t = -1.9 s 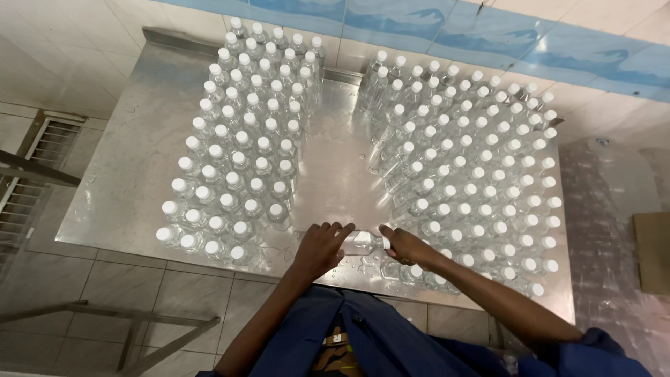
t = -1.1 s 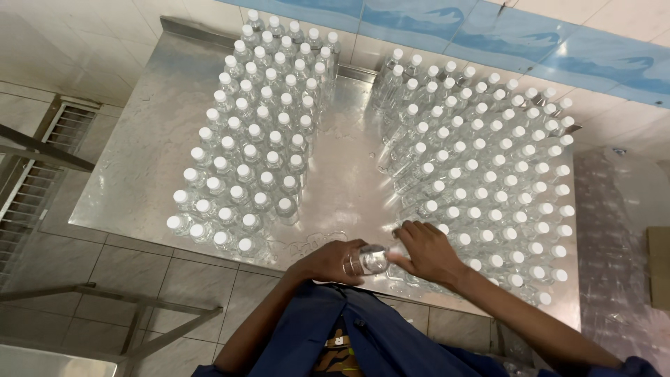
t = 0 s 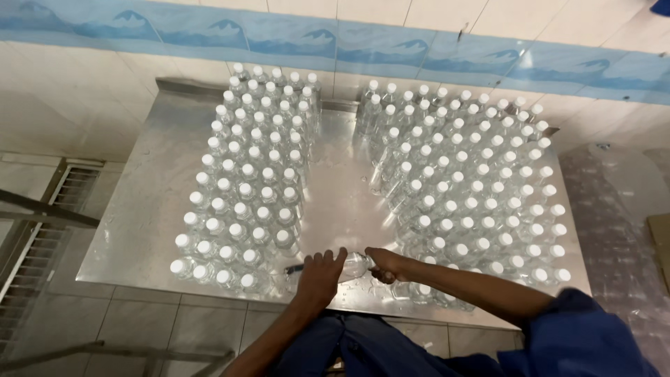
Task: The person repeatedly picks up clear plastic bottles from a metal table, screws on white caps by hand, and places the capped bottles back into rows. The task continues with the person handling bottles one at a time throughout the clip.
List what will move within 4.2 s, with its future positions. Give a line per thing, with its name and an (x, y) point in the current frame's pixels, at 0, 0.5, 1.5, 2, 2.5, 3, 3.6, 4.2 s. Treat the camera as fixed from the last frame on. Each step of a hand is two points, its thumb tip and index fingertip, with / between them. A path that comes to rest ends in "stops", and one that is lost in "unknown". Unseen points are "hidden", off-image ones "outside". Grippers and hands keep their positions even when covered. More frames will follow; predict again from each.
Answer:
clear plastic bottle with white cap: (340, 269) (316, 278) (280, 265) stops
clear plastic bottle with white cap: hidden hidden hidden (385, 291) (359, 263) (352, 288) (346, 257) (349, 251)
left hand: (325, 273)/(342, 251) (331, 294)/(315, 266) (300, 291)/(303, 287) (384, 321)/(381, 271) (368, 286)/(361, 260) (355, 315)/(354, 273) (361, 287)/(359, 245) (365, 275)/(361, 241)
right hand: (366, 254)/(375, 267) (322, 270)/(322, 258) (375, 275)/(375, 259) (395, 299)/(398, 289) (393, 253)/(397, 226) (385, 287)/(378, 268) (363, 252)/(345, 237) (359, 250)/(354, 231)

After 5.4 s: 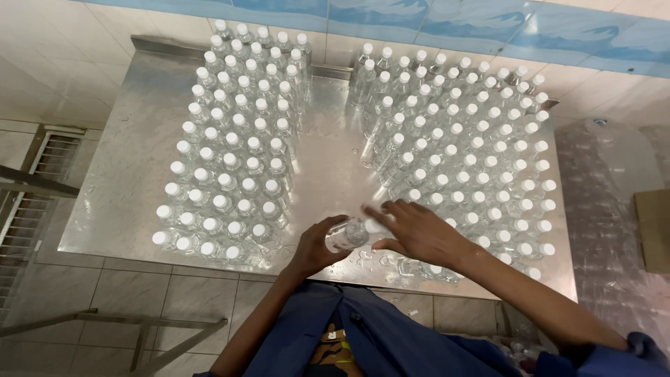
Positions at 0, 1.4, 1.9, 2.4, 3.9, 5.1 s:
clear plastic bottle with white cap: (347, 235) (346, 279) (331, 245) (316, 261) (266, 258) (266, 258)
clear plastic bottle with white cap: hidden hidden hidden hidden (426, 239) (334, 233)
left hand: (353, 252)/(349, 217) (342, 311)/(357, 291) (329, 243)/(334, 233) (325, 274)/(318, 245) (329, 268)/(326, 265) (350, 236)/(335, 233)
right hand: (371, 247)/(364, 208) (375, 293)/(384, 261) (369, 229)/(371, 246) (340, 246)/(351, 253) (424, 235)/(428, 223) (403, 230)/(402, 221)

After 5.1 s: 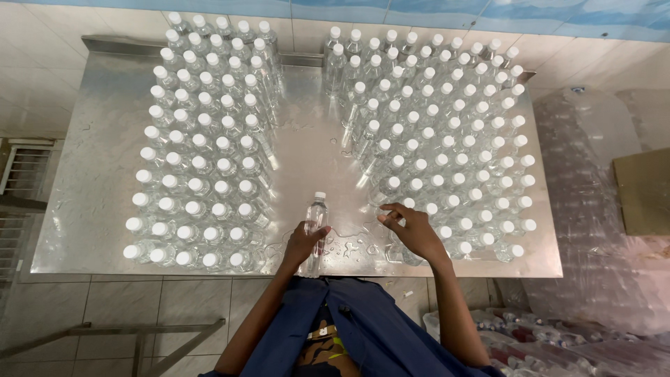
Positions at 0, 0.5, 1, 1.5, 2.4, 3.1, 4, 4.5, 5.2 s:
clear plastic bottle with white cap: (314, 226) (314, 224) (314, 222) (316, 215) (311, 207) (316, 214) (341, 234) (353, 266) (346, 244)
left hand: (330, 228)/(316, 226) (330, 228)/(318, 225) (327, 229)/(317, 225) (336, 229)/(318, 211) (327, 209)/(316, 204) (326, 220)/(322, 217) (342, 260)/(338, 228) (361, 290)/(371, 257) (358, 265)/(346, 240)
right hand: (380, 219)/(379, 210) (371, 216)/(369, 210) (367, 219)/(365, 212) (360, 226)/(361, 218) (346, 214)/(344, 199) (354, 217)/(353, 207) (356, 224)/(378, 240) (374, 260)/(386, 256) (360, 217)/(378, 230)

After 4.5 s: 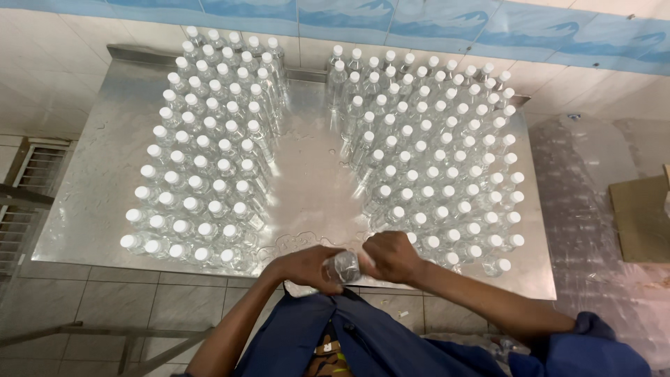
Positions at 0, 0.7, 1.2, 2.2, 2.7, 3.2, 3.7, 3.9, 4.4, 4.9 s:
clear plastic bottle with white cap: (340, 268) (335, 247) (307, 182) (293, 62) stops
clear plastic bottle with white cap: (336, 61) (336, 61) (336, 61) (323, 64) (316, 65) (304, 165) (315, 220) (320, 221) (320, 213) (319, 215)
left hand: (345, 290)/(358, 260) (344, 266)/(335, 243) (316, 191)/(297, 168) (280, 200)/(271, 175) (290, 206)/(266, 176) (322, 190)/(312, 160) (327, 220)/(322, 220) (331, 226)/(328, 223) (330, 228)/(328, 217) (334, 243)/(324, 207)
right hand: (359, 260)/(372, 259) (349, 219)/(367, 233) (299, 155)/(303, 159) (293, 55)/(303, 43) (316, 65)/(320, 57) (306, 142)/(304, 143) (379, 190)/(370, 185) (368, 198)/(364, 194) (352, 194)/(349, 180) (340, 208)/(340, 190)

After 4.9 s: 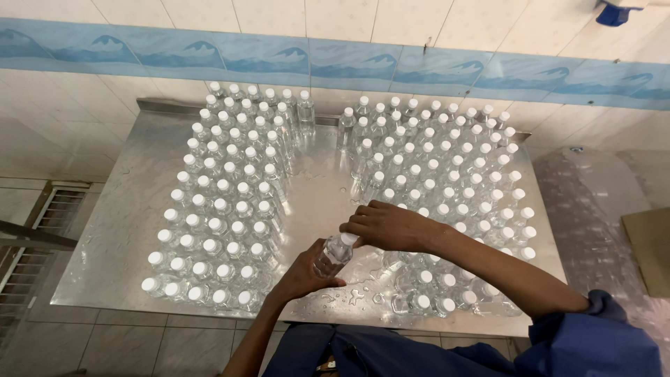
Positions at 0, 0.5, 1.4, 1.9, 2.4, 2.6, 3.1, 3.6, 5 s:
clear plastic bottle with white cap: (333, 257) (315, 255) (335, 263) (336, 262) (343, 264) (325, 260) (317, 220) (299, 131) (303, 126)
clear plastic bottle with white cap: (345, 128) (345, 128) (345, 128) (345, 128) (345, 128) (345, 128) (345, 128) (345, 128) (340, 241)
left hand: (348, 284)/(337, 248) (325, 250)/(327, 259) (345, 296)/(349, 254) (339, 285)/(335, 256) (340, 285)/(336, 254) (320, 257)/(336, 248) (338, 248)/(303, 206) (278, 254)/(266, 231) (347, 242)/(345, 239)
right hand: (353, 249)/(352, 232) (368, 244)/(358, 212) (353, 254)/(350, 239) (355, 247)/(371, 244) (366, 237)/(383, 255) (361, 263)/(376, 276) (326, 208)/(331, 205) (299, 124)/(305, 119) (353, 181)/(354, 173)

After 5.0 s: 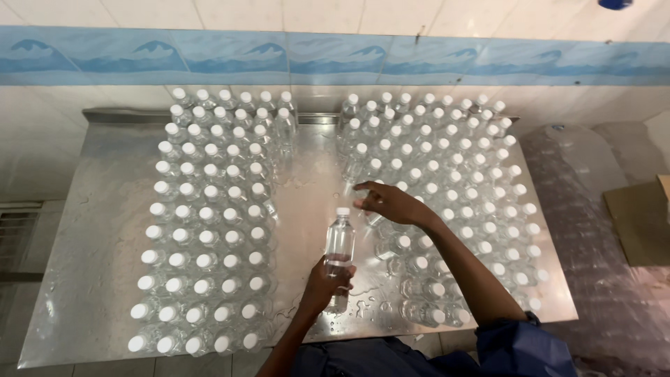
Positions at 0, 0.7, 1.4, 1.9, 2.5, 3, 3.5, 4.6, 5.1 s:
clear plastic bottle with white cap: (338, 252) (325, 263) (325, 257) (316, 253) (338, 269) (344, 271) (347, 276) (344, 277) (331, 244)
left hand: (355, 268)/(349, 260) (342, 279)/(338, 276) (357, 297)/(332, 258) (339, 281)/(326, 275) (356, 312)/(341, 276) (345, 310)/(337, 274) (357, 319)/(350, 281) (348, 317)/(334, 284) (333, 263)/(311, 239)
right hand: (357, 204)/(354, 189) (400, 263)/(392, 254) (372, 273)/(348, 246) (380, 265)/(372, 250) (370, 264)/(354, 256) (371, 258)/(405, 279) (380, 269)/(393, 272) (369, 245)/(388, 254) (338, 223)/(340, 223)

